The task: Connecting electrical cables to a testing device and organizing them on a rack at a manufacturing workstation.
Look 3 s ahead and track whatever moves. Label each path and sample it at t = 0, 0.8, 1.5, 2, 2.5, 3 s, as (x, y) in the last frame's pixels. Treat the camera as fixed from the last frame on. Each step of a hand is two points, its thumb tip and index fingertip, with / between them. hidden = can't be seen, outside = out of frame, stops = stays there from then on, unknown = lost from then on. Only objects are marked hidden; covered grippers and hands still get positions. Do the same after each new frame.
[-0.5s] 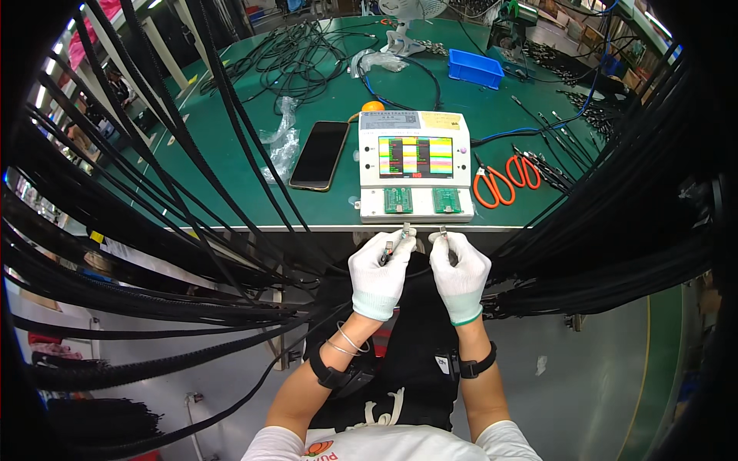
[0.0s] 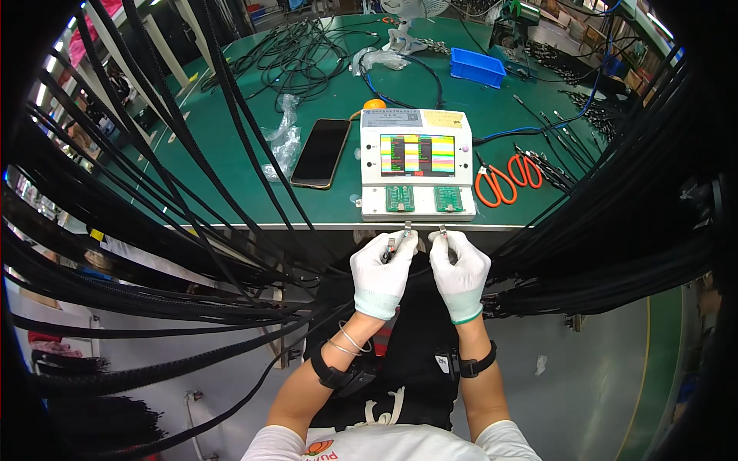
black cable with metal plugs: (420, 273) (419, 266) (423, 265) (402, 285) stops
black braided cable with metal plugs: (173, 369) (175, 375) (171, 365) (153, 402) (325, 170) (184, 228)
left hand: (411, 238)/(410, 236) (409, 221)/(410, 223) (397, 240)/(390, 221) (438, 305)/(444, 288) (476, 289)/(484, 279) (433, 252)/(442, 244)
right hand: (442, 238)/(439, 236) (446, 228)/(444, 232) (447, 218)/(447, 228) (484, 230)/(490, 224) unknown

